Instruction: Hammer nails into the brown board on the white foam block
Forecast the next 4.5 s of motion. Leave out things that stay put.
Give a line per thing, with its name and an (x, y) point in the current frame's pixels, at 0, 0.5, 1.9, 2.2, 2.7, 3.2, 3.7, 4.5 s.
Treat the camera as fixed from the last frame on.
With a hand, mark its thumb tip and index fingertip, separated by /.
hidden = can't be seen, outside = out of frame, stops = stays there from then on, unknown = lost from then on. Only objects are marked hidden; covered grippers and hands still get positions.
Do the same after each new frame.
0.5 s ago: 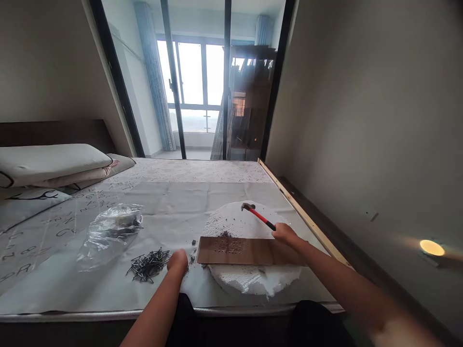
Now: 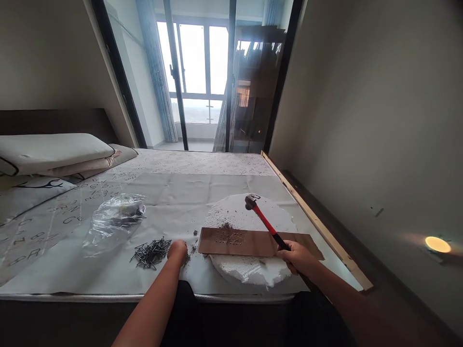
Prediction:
claw hammer with red and black handle: (271, 230) (275, 239) (276, 262) (276, 264) (276, 268) (274, 269) (271, 272) (269, 265)
right hand: (278, 252)/(279, 251) (282, 270)/(284, 269) (288, 300)/(288, 299) (287, 302)/(288, 300) (288, 306)/(287, 302) (287, 307)/(286, 305) (285, 311)/(285, 309) (281, 304)/(285, 306)

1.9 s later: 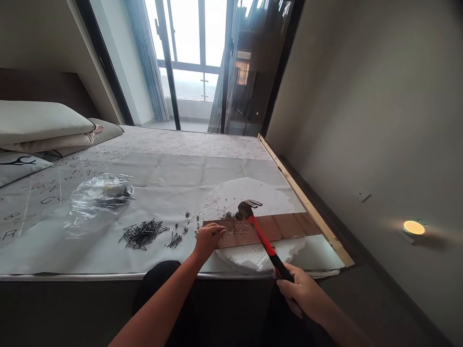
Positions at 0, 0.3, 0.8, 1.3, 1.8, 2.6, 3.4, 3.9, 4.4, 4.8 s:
claw hammer with red and black handle: (267, 246) (268, 248) (267, 252) (265, 252) (262, 255) (260, 249) (256, 252) (257, 262) (269, 255) (270, 259)
left hand: (227, 230)/(228, 231) (227, 230)/(230, 230) (225, 232)/(228, 231) (226, 231)/(226, 234) (225, 233)/(226, 235) (224, 236)/(224, 238) (222, 237)/(225, 239) (180, 233)/(182, 233) (183, 238)/(180, 234) (213, 226)/(215, 226)
right hand: (277, 283)/(277, 281) (276, 284)/(277, 282) (277, 287)/(276, 284) (276, 289)/(275, 286) (274, 292)/(274, 291) (271, 287)/(275, 289) (269, 291)/(271, 293) (267, 299)/(271, 305) (278, 292)/(282, 302) (278, 297)/(283, 306)

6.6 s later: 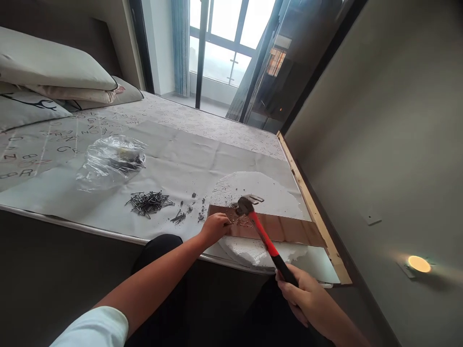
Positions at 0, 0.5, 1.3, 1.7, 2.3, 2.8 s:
claw hammer with red and black handle: (268, 245) (266, 247) (261, 251) (277, 251) (279, 252) (275, 252)
left hand: (229, 225)/(231, 228) (229, 224)/(230, 228) (178, 217)/(179, 215) (183, 220)/(183, 216) (235, 221)/(236, 222) (234, 222)/(235, 223)

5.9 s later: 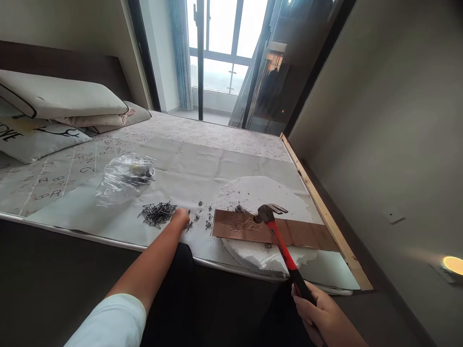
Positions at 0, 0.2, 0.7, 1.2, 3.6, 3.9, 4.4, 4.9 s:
claw hammer with red and black handle: (287, 255) (292, 257) (283, 259) (276, 257) (279, 259) (282, 259) (287, 258) (290, 257)
metal nail: hidden (209, 205) (244, 225) (244, 224) hidden hidden hidden hidden
right hand: (290, 293)/(296, 305) (294, 294)/(297, 305) (287, 297)/(294, 310) (285, 295)/(291, 305) (283, 296)/(288, 308) (286, 296)/(292, 308) (297, 302)/(298, 306) (300, 300)/(302, 303)

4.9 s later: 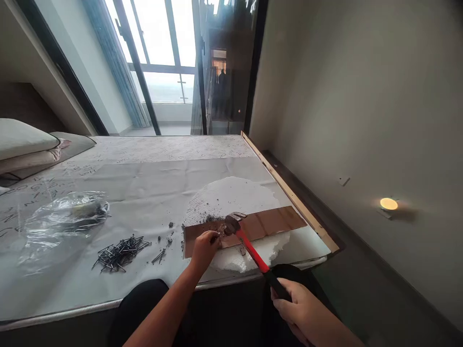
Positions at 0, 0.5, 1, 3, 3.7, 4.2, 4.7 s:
left hand: (217, 238)/(220, 237) (220, 236)/(222, 238) (222, 241)/(224, 243) (161, 249)/(161, 249) (222, 238)/(225, 240) (223, 239)/(225, 242) (222, 243)/(225, 247)
right hand: (274, 304)/(276, 306) (271, 297)/(271, 304) (269, 294)/(272, 303) (269, 304)/(273, 317) (273, 303)/(276, 312) (268, 300)/(274, 311) (264, 292)/(271, 302)

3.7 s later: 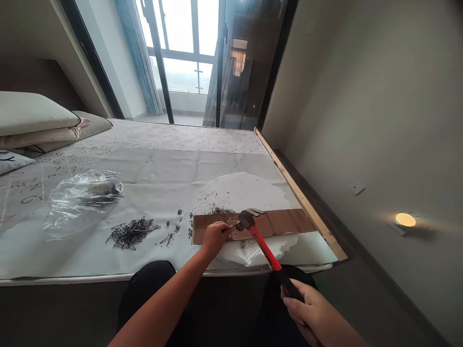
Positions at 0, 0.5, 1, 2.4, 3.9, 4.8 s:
claw hammer with red and black handle: (271, 257) (267, 255) (268, 251) (265, 256) (269, 254) (268, 248)
left hand: (231, 229)/(233, 232) (231, 230)/(233, 234) (230, 234)/(232, 238) (162, 244)/(164, 243) (235, 229)/(238, 232) (235, 231)/(238, 235)
right hand: (282, 297)/(284, 306) (278, 293)/(283, 305) (274, 285)/(280, 296) (272, 292)/(277, 302) (279, 290)/(284, 301) (273, 284)/(280, 294)

